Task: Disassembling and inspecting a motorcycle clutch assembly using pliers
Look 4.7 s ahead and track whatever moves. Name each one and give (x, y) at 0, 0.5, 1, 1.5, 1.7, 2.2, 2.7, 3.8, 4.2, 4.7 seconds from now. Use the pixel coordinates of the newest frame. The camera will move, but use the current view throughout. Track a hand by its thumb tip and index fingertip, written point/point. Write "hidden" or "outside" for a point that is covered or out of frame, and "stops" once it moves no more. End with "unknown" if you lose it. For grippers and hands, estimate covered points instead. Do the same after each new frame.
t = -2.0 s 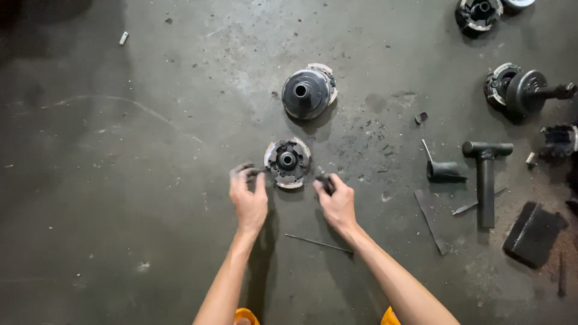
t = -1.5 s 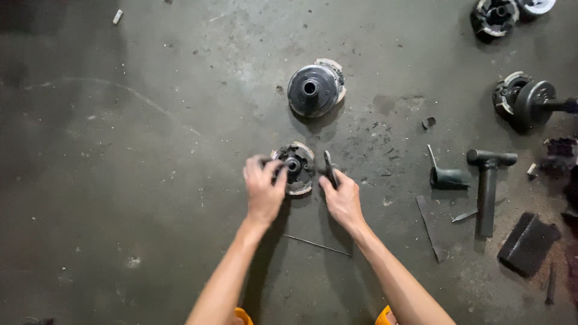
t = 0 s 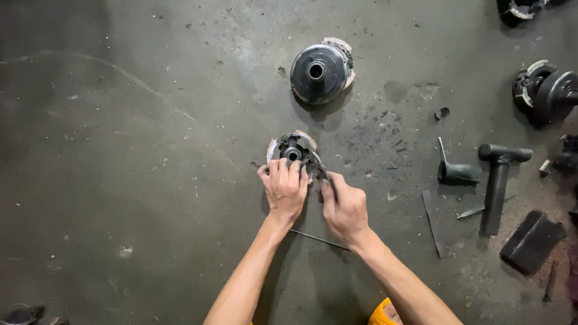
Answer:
three-shoe centrifugal clutch plate: (294, 157) (296, 165) (296, 173) (290, 180) (290, 180) (295, 176) stops
dark metal pliers: (322, 175) (356, 140) (345, 174) (318, 191) (317, 190) (333, 193) (328, 196) (318, 200) (335, 191) (328, 196)
left hand: (304, 164)/(300, 163) (291, 180)/(286, 172) (297, 198)/(291, 150) (301, 213)/(309, 199) (306, 215)/(308, 210) (302, 185)/(299, 185) (302, 187)/(302, 182) (304, 206)/(309, 209) (297, 196)/(296, 192) (303, 188)/(302, 186)
right hand: (326, 181)/(321, 178) (346, 148)/(348, 156) (345, 184)/(345, 169) (310, 202)/(317, 208) (307, 204)/(315, 209) (328, 204)/(329, 211) (328, 200)/(321, 202) (308, 213)/(309, 203) (327, 202)/(326, 197) (323, 206)/(321, 214)

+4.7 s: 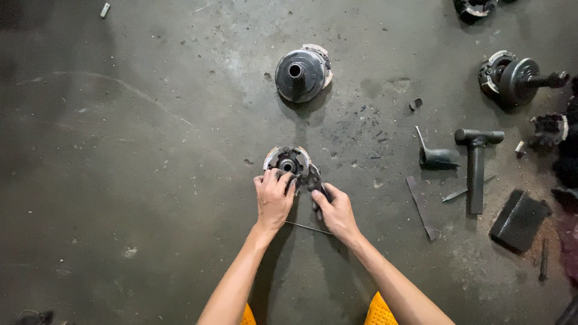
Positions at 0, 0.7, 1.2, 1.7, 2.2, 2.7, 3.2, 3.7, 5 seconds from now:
three-shoe centrifugal clutch plate: (287, 167) (287, 166) (285, 170) (280, 167) (284, 155) stops
dark metal pliers: (319, 184) (314, 181) (331, 164) (340, 159) (360, 189) (305, 210) (305, 214) (301, 211) (314, 175)
left hand: (295, 179)/(293, 176) (291, 177)/(293, 174) (289, 182)/(288, 176) (292, 194)/(260, 155) (314, 176)/(312, 175) (290, 206)/(290, 194) (294, 213)/(294, 203) (293, 200)/(293, 191) (294, 168)/(292, 163)
right hand: (315, 194)/(313, 201) (312, 189)/(313, 198) (322, 174)/(332, 184) (325, 170)/(325, 175) (351, 196)/(347, 199) (309, 217)/(312, 228) (301, 220)/(313, 228) (301, 216)/(311, 229) (311, 181)/(310, 194)

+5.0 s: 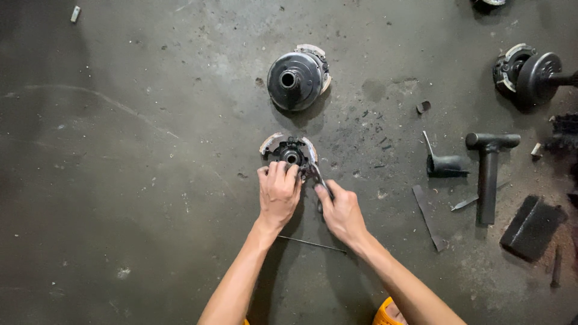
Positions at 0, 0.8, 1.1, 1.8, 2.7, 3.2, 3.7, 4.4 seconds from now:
three-shoe centrifugal clutch plate: (291, 158) (293, 158) (293, 158) (291, 157) (292, 159) (289, 152) (290, 153) (291, 179)
dark metal pliers: (321, 181) (327, 173) (320, 175) (333, 175) (310, 174) (323, 167) (344, 175) (331, 184)
left hand: (299, 173)/(298, 168) (309, 188)/(313, 182) (306, 188)/(310, 179) (297, 168)/(296, 166) (301, 174)/(298, 168) (295, 174)/(296, 169) (297, 165)/(279, 122) (279, 172)/(285, 169)
right hand: (318, 187)/(317, 200) (317, 181)/(319, 180) (314, 188)/(317, 187) (328, 187)/(325, 187) (308, 184)/(316, 193) (322, 179)/(323, 187) (339, 182)/(338, 172) (322, 190)/(322, 192)

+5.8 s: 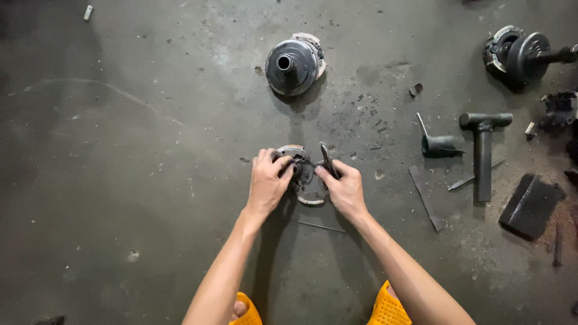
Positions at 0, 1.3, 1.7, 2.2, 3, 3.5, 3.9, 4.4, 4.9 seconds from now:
three-shoe centrifugal clutch plate: (297, 172) (300, 167) (301, 161) (310, 175) (318, 179) stops
dark metal pliers: (329, 162) (335, 164) (317, 134) (309, 136) (337, 173) (331, 177) (326, 173) (345, 153) (357, 149)
left hand: (294, 165)/(292, 161) (299, 167)/(296, 161) (301, 167)/(298, 164) (310, 206)/(306, 201) (307, 169)/(307, 165) (305, 169)/(305, 163) (304, 172)/(304, 163) (304, 169)/(304, 162) (287, 177)/(282, 167)
right hand: (315, 172)/(319, 180) (323, 170)/(324, 183) (300, 149)/(317, 134) (303, 147)/(314, 144) (336, 180)/(329, 182) (330, 182)/(330, 178) (327, 181)/(332, 181) (345, 166)/(352, 173) (353, 162)/(355, 157)

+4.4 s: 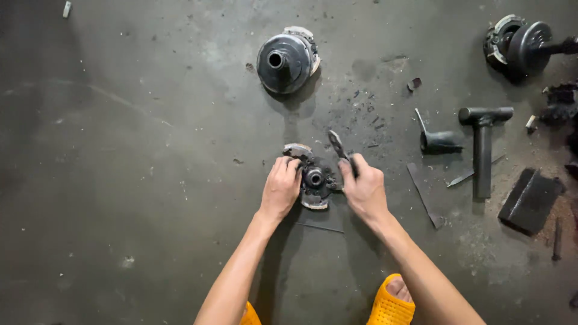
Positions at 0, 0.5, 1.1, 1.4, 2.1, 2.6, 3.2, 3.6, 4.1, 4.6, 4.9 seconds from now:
three-shoe centrifugal clutch plate: (314, 179) (314, 175) (299, 164) (287, 163) stops
dark metal pliers: (342, 152) (355, 147) (297, 129) (320, 149) (330, 152) (326, 181) (316, 182) (315, 183) (316, 182) (313, 180) (325, 188)
left hand: (300, 167)/(300, 161) (283, 176)/(277, 166) (293, 200)/(294, 197) (257, 171)/(255, 168) (279, 182)/(278, 179) (295, 172)/(293, 172) stops
right hand: (342, 165)/(349, 172) (350, 160)/(352, 155) (305, 141)/(309, 138) (318, 163)/(322, 164) (326, 166)/(328, 168) (325, 194)/(321, 193) (318, 190)/(314, 194) (314, 192)/(313, 194) (317, 191)/(314, 192) (311, 190)/(312, 192) (323, 193)/(319, 196)

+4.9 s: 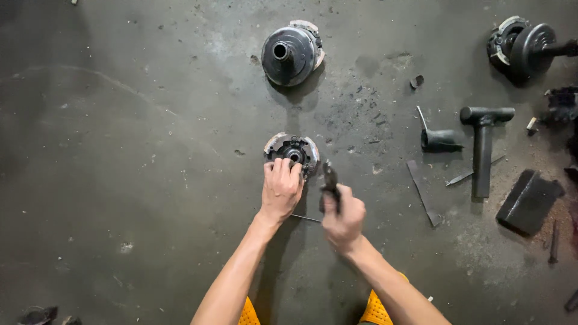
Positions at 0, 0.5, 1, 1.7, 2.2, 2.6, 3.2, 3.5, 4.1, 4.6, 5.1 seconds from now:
three-shoe centrifugal clutch plate: (294, 157) (297, 161) (293, 160) (294, 161) (293, 160) (293, 158) (291, 159) (292, 158) (295, 163) (295, 163) (307, 175)
dark metal pliers: (331, 185) (361, 184) (328, 181) (323, 183) (337, 176) (328, 175) (318, 177) (316, 174) (359, 179) (359, 176) (357, 225)
left hand: (301, 172)/(299, 167) (290, 172)/(291, 167) (294, 186)/(294, 183) (304, 192)/(303, 187) (299, 170)/(298, 169) (301, 170)/(300, 169) (298, 171)/(299, 167) (299, 170)/(300, 166) (261, 170)/(260, 167) (212, 255)/(209, 248) outside
right hand: (328, 190)/(325, 193) (353, 182)/(347, 180) (321, 186)/(323, 186) (312, 193)/(316, 196) (325, 187)/(326, 193) (322, 181)/(317, 195) (317, 181)/(317, 192) (316, 182)/(317, 193) (351, 182)/(354, 177) (356, 188)/(365, 170) (328, 203)/(296, 190)

